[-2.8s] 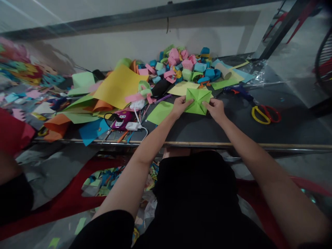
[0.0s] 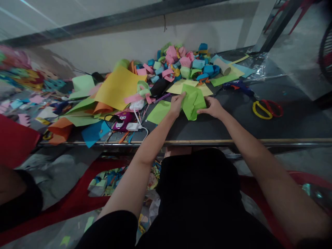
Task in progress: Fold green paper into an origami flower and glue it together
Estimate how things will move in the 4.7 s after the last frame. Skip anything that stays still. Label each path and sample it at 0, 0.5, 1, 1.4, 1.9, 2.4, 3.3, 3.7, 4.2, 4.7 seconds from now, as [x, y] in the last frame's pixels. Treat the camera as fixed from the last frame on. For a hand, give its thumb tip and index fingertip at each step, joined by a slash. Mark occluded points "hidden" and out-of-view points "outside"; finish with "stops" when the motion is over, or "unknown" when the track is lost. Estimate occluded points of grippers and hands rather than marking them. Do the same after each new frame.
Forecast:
folded green origami paper: [193, 102] [192, 98] [192, 93] [200, 108] [199, 108] [198, 109] [197, 109] [198, 108] [200, 111] [192, 119]
right hand: [195, 113]/[197, 101] [196, 111]/[197, 103] [200, 98]/[203, 99] [206, 110]/[208, 99] [202, 118]/[201, 117] [203, 110]/[207, 112] [205, 115]/[198, 115] [199, 123]/[196, 114] [205, 124]/[204, 118] [194, 131]/[185, 127]

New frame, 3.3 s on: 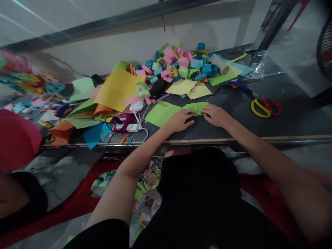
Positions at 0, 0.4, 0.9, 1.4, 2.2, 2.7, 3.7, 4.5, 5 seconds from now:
folded green origami paper: [196, 109] [197, 108] [199, 111] [191, 119] [197, 114] [195, 114] [196, 114] [195, 117] [195, 117]
left hand: [193, 120]/[195, 115] [200, 130]/[192, 114] [190, 115]/[187, 113] [190, 117]/[195, 113] [191, 117]/[191, 120] [189, 115]/[184, 119] [192, 118]/[194, 116] [189, 124]/[191, 117] [191, 120]/[193, 118]
right hand: [204, 114]/[197, 115] [198, 123]/[195, 114] [204, 124]/[203, 117] [193, 131]/[185, 126] [202, 115]/[200, 116] [204, 113]/[202, 115] [198, 115]/[197, 116] [204, 118]/[193, 116] [198, 119]/[195, 119]

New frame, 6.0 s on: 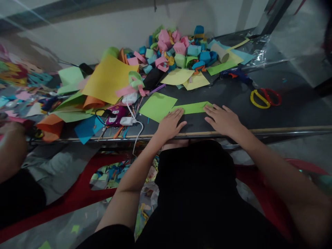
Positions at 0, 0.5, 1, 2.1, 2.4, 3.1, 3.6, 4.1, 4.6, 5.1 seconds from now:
folded green origami paper: [193, 109] [191, 109] [198, 110] [197, 111] [197, 110] [198, 107] [196, 105] [199, 104] [208, 102] [197, 104]
left hand: [186, 121]/[185, 110] [186, 112]/[183, 113] [195, 111]/[195, 106] [192, 112]/[194, 112] [191, 111]/[194, 110] [194, 113]/[196, 106] [190, 102]/[189, 106] [187, 103]/[189, 105] [192, 115]/[189, 103] [187, 113]/[183, 106]
right hand: [204, 117]/[201, 108] [196, 111]/[195, 111] [202, 110]/[202, 111] [197, 107]/[196, 106] [198, 106]/[197, 106] [199, 104]/[196, 106] [198, 100]/[197, 103] [208, 97]/[207, 98] [191, 111]/[186, 101] [212, 108]/[207, 100]

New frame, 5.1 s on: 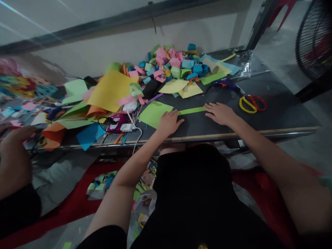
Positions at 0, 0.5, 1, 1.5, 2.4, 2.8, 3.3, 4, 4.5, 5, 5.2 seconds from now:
folded green origami paper: [192, 111] [196, 98] [187, 111] [184, 106] [178, 109] [177, 107] [185, 105] [193, 104] [191, 100] [191, 99] [193, 95]
left hand: [182, 118]/[179, 112] [186, 107]/[188, 109] [193, 97]/[188, 101] [185, 90]/[182, 96] [171, 93]/[171, 98] [171, 89]/[170, 94] [174, 79]/[175, 83] [186, 103]/[185, 107] [177, 100]/[176, 103] [177, 98]/[180, 99] [177, 99]/[179, 93]
right hand: [205, 113]/[201, 106] [206, 98]/[207, 95] [186, 105]/[192, 111] [180, 116]/[186, 118] [179, 104]/[183, 107] [172, 108]/[176, 115] [182, 106]/[182, 113] [196, 105]/[199, 107] [207, 102]/[208, 104] [203, 100]/[202, 101] [196, 102]/[198, 110]

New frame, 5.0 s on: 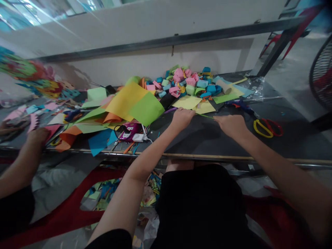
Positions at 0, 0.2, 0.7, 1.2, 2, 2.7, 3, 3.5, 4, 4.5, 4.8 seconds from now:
folded green origami paper: [204, 116] [207, 112] [203, 118] [199, 111] [203, 117] [202, 118] [204, 117] [201, 119] stops
left hand: [191, 113]/[193, 115] [190, 114]/[193, 109] [210, 122]/[205, 125] [203, 112]/[199, 109] [207, 118]/[203, 112] [206, 119]/[201, 112] [204, 117]/[201, 110] [208, 119]/[206, 121] [209, 121]/[205, 126] stops
right hand: [217, 119]/[216, 118] [211, 120]/[210, 127] [204, 124]/[209, 132] [199, 107]/[204, 117] [202, 109]/[206, 115] [204, 107]/[211, 115] [206, 105]/[210, 114] [204, 108]/[208, 116] [200, 114]/[206, 124] [207, 111]/[208, 123] [206, 112]/[208, 124]

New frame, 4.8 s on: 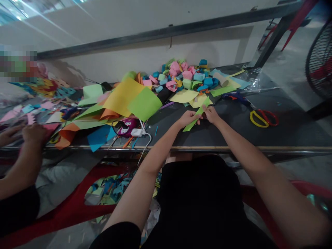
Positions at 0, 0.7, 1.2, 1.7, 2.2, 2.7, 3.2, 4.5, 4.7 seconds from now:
folded green origami paper: [198, 114] [198, 113] [196, 113] [203, 105] [204, 104] [206, 103] [204, 105] [194, 101] [196, 100]
left hand: [205, 114]/[202, 119] [203, 111]/[202, 117] [204, 111]/[201, 116] [202, 111]/[201, 113] [201, 107]/[200, 114] [200, 109]/[197, 115] [202, 109]/[198, 116] [197, 108]/[196, 112] [198, 108]/[195, 113]
right hand: [202, 105]/[205, 117] [209, 97]/[204, 111] [196, 108]/[201, 115] [202, 101]/[205, 111] [201, 101]/[206, 110] [198, 101]/[204, 110] unknown

